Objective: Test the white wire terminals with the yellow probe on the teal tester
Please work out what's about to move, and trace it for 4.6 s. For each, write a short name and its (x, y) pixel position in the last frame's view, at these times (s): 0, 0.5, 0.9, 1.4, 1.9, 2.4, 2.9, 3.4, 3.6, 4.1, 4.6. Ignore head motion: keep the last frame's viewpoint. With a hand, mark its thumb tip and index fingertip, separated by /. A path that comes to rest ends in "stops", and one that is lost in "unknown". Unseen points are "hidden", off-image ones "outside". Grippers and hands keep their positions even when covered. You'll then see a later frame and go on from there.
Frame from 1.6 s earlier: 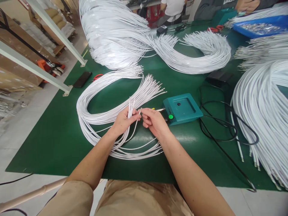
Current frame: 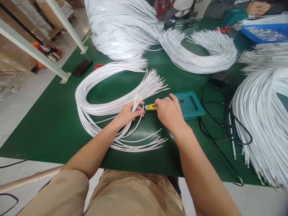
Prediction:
left hand: (145, 111)/(144, 103) (146, 112)/(145, 105) (146, 113)/(145, 106) (142, 109)/(140, 105) (143, 113)/(144, 109) (145, 111)/(137, 109) (145, 113)/(138, 112) (143, 110)/(142, 102) (143, 110)/(144, 101) (144, 110)/(143, 103) (147, 112)/(145, 104)
right hand: (159, 105)/(156, 107) (160, 105)/(156, 108) (168, 98)/(169, 91) (131, 128)/(130, 127) (146, 103)/(147, 107) (144, 105)/(142, 107) (146, 100)/(144, 107) (145, 102)/(145, 109) (143, 104)/(142, 106) (154, 104)/(152, 102) (144, 106)/(145, 107)

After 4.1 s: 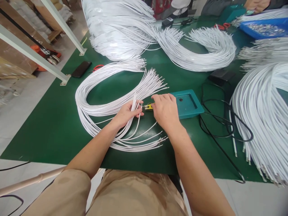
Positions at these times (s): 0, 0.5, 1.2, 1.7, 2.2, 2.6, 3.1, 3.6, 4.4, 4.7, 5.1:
left hand: (143, 110)/(142, 103) (146, 111)/(144, 104) (145, 112)/(145, 105) (145, 110)/(143, 104) (145, 110)/(144, 104) (145, 112)/(145, 105) (140, 108)/(137, 102) (141, 110)/(141, 107) (145, 110)/(137, 108) (146, 112)/(138, 109) (142, 108)/(138, 104)
right hand: (154, 104)/(151, 102) (143, 106)/(145, 107) (149, 106)/(147, 109) (158, 106)/(154, 104) (158, 104)/(155, 105) (159, 101)/(157, 99) (131, 125)/(132, 126) (139, 104)/(142, 108) (148, 101)/(146, 104) (148, 99)/(146, 108) (147, 100)/(144, 104)

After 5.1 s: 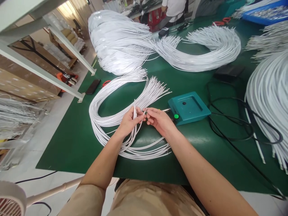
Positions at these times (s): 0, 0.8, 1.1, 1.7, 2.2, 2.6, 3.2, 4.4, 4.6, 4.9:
left hand: (144, 115)/(141, 112) (144, 117)/(146, 109) (146, 119)/(145, 110) (150, 117)/(148, 110) (151, 119)/(149, 112) (144, 117)/(143, 109) (143, 119)/(142, 113) (149, 120)/(141, 120) (147, 118)/(139, 119) (146, 119)/(146, 108)
right hand: (148, 108)/(146, 111) (145, 111)/(144, 113) (151, 112)/(150, 114) (162, 110)/(160, 113) (162, 107)/(160, 105) (147, 119)/(146, 120) (140, 125)/(145, 131) (145, 106)/(147, 116) (146, 106)/(145, 115) (145, 110)/(144, 112)

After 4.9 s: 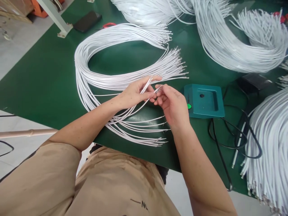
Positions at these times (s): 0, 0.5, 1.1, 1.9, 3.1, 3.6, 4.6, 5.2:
bunch of white wires: (133, 107) (134, 105) (136, 108) (135, 103) (137, 104) (138, 104) (135, 104) (137, 107)
yellow clip probe: hidden (159, 92) (161, 95) (165, 93) hidden hidden (162, 93) (162, 94)
left hand: (157, 96)/(160, 83) (154, 94)/(158, 85) (155, 98)/(156, 88) (153, 93)/(153, 89) (156, 98)/(150, 92) (157, 98)/(151, 95) (155, 91)/(157, 83) (155, 99)/(156, 88)
right hand: (163, 84)/(157, 87) (163, 89)/(162, 89) (175, 94)/(168, 96) (140, 108)/(140, 109) (162, 85)/(159, 89) (167, 82)/(160, 92) (167, 89)/(166, 87) (174, 94)/(170, 96)

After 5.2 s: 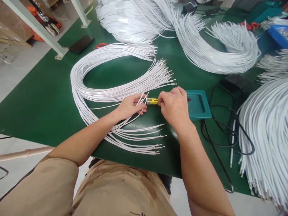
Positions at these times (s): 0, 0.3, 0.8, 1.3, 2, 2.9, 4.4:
left hand: (147, 107)/(148, 97) (148, 107)/(148, 98) (142, 101)/(143, 97) (143, 100)/(145, 96) (143, 102)/(140, 98) (146, 102)/(136, 100) (146, 103)/(150, 96)
right hand: (163, 100)/(160, 103) (167, 95)/(168, 91) (130, 118)/(132, 119) (129, 126)/(132, 132) (147, 97)/(148, 100) (149, 96)/(150, 102) (150, 95)/(147, 99)

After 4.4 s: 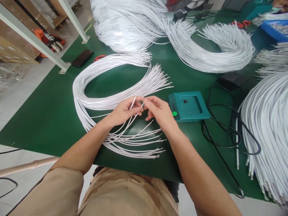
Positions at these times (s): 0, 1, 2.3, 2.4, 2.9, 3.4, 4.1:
left hand: (142, 109)/(146, 102) (145, 110)/(145, 103) (137, 109)/(142, 101) (136, 107)/(141, 100) (141, 111)/(138, 106) (143, 111)/(134, 109) (141, 107)/(139, 102)
right hand: (145, 101)/(143, 104) (161, 103)/(156, 106) (133, 113)/(136, 121) (135, 110)/(138, 115) (142, 102)/(143, 104) (150, 95)/(144, 103) (147, 97)/(143, 104)

